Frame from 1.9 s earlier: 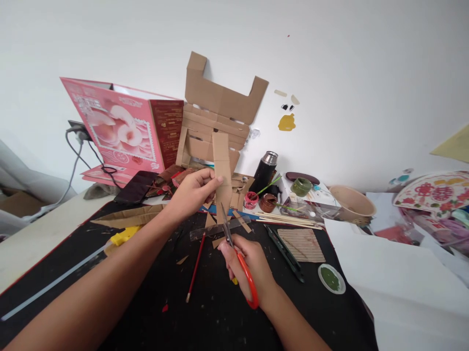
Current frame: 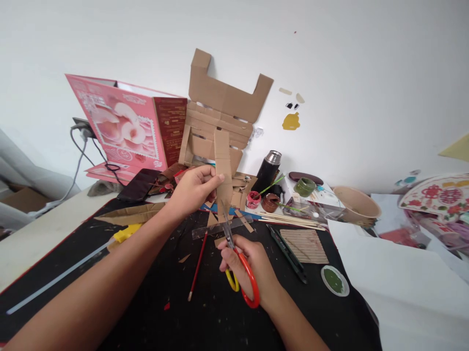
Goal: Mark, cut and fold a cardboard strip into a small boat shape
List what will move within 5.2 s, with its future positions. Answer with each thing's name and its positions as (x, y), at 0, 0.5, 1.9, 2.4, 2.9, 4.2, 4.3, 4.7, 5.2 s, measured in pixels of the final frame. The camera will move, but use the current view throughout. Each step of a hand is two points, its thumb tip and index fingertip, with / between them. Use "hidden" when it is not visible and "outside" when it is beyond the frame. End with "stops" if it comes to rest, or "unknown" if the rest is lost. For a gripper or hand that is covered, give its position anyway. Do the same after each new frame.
left hand: (232, 177)/(215, 184) (232, 179)/(217, 186) (233, 179)/(217, 188) (232, 178)/(217, 187) (229, 176)/(219, 184) (232, 180)/(223, 189) stops
right hand: (217, 247)/(217, 252) (220, 248)/(216, 250) (224, 241)/(226, 261) (224, 243)/(227, 262) (217, 247)/(221, 262) (216, 249)/(216, 253) (216, 247)/(217, 255) (219, 246)/(227, 263) (222, 242)/(222, 262)

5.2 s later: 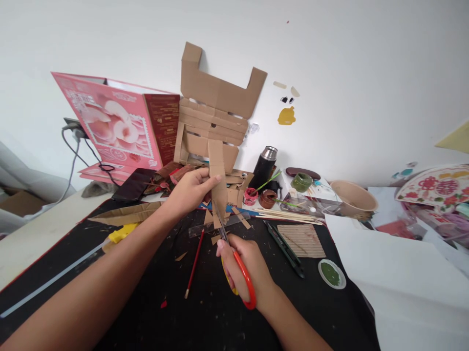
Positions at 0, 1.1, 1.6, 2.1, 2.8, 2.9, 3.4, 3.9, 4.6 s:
scissors with red and yellow handles: (231, 252) (230, 250) (227, 251) (229, 251) (231, 249) (231, 250) (231, 249) (231, 250) (242, 243)
left hand: (228, 178)/(218, 187) (227, 178)/(217, 187) (228, 178)/(218, 187) (232, 182)/(228, 189) (233, 183)/(230, 189) (233, 183)/(229, 189) (232, 182)/(229, 188) (231, 183)/(228, 188) (227, 176)/(223, 181)
right hand: (217, 239)/(218, 259) (216, 242)/(220, 260) (205, 255)/(212, 256) (210, 246)/(216, 258) (212, 242)/(225, 262) (212, 242)/(225, 262) (216, 241)/(228, 261) (216, 242)/(232, 261) (229, 231)/(229, 246)

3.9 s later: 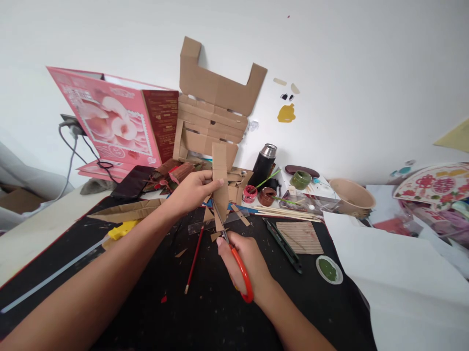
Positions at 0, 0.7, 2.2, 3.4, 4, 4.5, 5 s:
brown cardboard strip: (221, 186) (214, 176) (224, 189) (228, 228) (224, 245) (227, 235) (221, 210)
scissors with red and yellow handles: (230, 247) (241, 239) (243, 235) (267, 222) (274, 220) (273, 218) (260, 222)
left hand: (231, 181)/(228, 186) (226, 173)/(222, 179) (227, 168)/(232, 179) (250, 216)/(233, 221) (248, 229)/(223, 230) (241, 241)/(232, 241) (219, 201)/(204, 204)
right hand: (216, 238)/(231, 257) (229, 228)/(228, 243) (226, 224)/(229, 236) (272, 203)/(249, 212) (278, 200)/(260, 208) (267, 204)/(265, 220) (250, 210)/(252, 224)

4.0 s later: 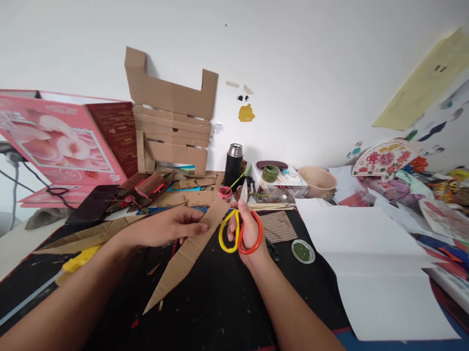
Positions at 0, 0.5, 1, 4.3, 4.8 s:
brown cardboard strip: (191, 251) (196, 240) (189, 216) (201, 209) (209, 190)
scissors with red and yellow handles: (241, 215) (241, 214) (230, 220) (232, 221) (235, 221)
left hand: (213, 229)/(191, 236) (207, 243)/(203, 245) (185, 207)/(172, 213) (176, 209)/(178, 219) (220, 216)/(219, 221)
right hand: (240, 196)/(230, 207) (233, 202)/(236, 218) (217, 210)/(223, 224) (221, 208)/(224, 224) (229, 206)/(227, 221)

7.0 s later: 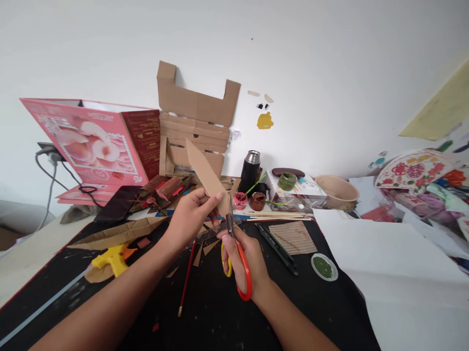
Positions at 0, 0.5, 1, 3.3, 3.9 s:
right hand: (223, 232)/(215, 240) (223, 233)/(217, 243) (223, 233)/(217, 243) (225, 235)/(226, 251) (221, 237)/(223, 250)

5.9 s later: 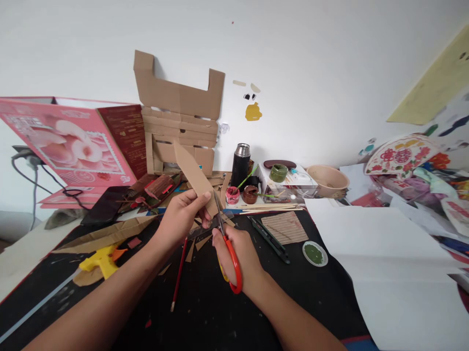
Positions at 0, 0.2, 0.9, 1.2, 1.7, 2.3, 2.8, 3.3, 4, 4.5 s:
brown cardboard strip: (196, 179) (197, 179) (203, 183) (204, 183) (203, 184) (202, 185) (203, 185) (200, 181) (214, 188) (214, 190)
scissors with red and yellow handles: (225, 240) (225, 240) (226, 240) (227, 239) (227, 238) (228, 237) (227, 237) (231, 232) (236, 225) (231, 230)
left hand: (218, 195)/(211, 207) (219, 196)/(211, 207) (222, 200)/(215, 214) (223, 201)/(213, 216) (223, 201)/(212, 215) (222, 201)/(211, 216) (223, 200)/(211, 216) (223, 199)/(212, 215) (222, 197)/(214, 213) (212, 196)/(218, 200)

